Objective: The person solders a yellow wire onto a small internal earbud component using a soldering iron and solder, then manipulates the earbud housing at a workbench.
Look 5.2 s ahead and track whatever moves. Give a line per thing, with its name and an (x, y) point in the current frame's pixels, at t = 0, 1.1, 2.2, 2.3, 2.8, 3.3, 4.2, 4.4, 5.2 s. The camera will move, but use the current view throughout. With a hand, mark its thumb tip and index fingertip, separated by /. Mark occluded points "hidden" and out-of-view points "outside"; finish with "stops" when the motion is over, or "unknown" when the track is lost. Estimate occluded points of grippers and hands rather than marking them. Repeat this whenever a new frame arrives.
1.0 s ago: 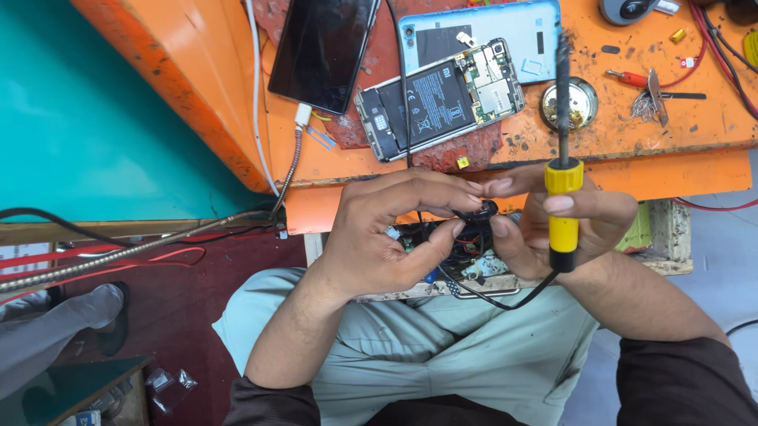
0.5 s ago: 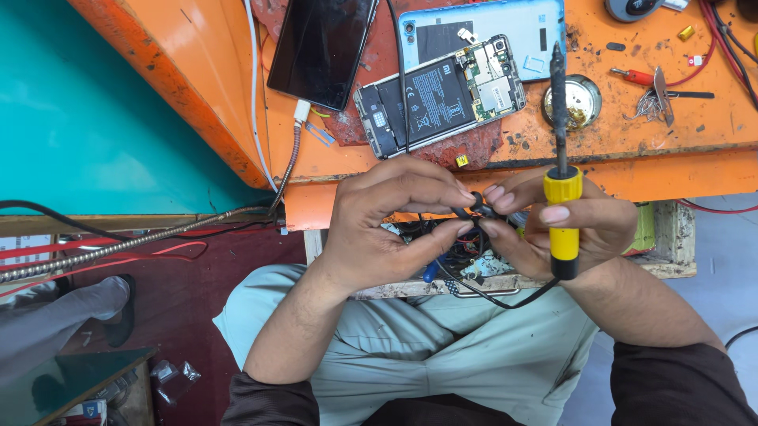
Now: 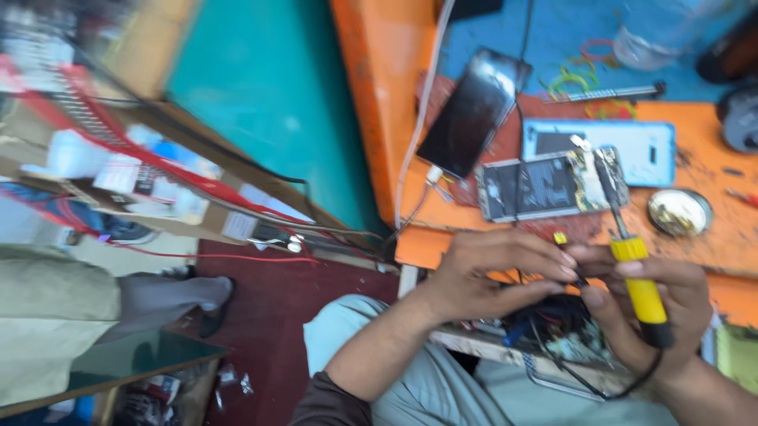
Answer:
yellow-handled soldering iron: (629, 250) (631, 276) (656, 282) (661, 285) (662, 278) (640, 272) (620, 259) (640, 254) (647, 278)
small black earbud: (576, 277) (559, 279) (563, 274) (565, 271) (568, 268) (557, 273) (563, 275) (567, 275) (544, 262)
left hand: (555, 286)/(562, 272) (542, 282)/(547, 277) (540, 285)/(552, 261) (541, 284)/(553, 263) (564, 290)/(560, 249) (546, 263)/(551, 252) (561, 283)/(561, 261) (559, 282)/(563, 265) (538, 262)/(535, 240)
right hand: (595, 290)/(631, 262) (564, 306)/(611, 294) (572, 285)/(634, 295) (575, 287)/(630, 295) (570, 285)/(632, 284) (575, 297)/(626, 286) (575, 283)/(616, 270) (586, 275)/(634, 270) (588, 286)/(637, 290)

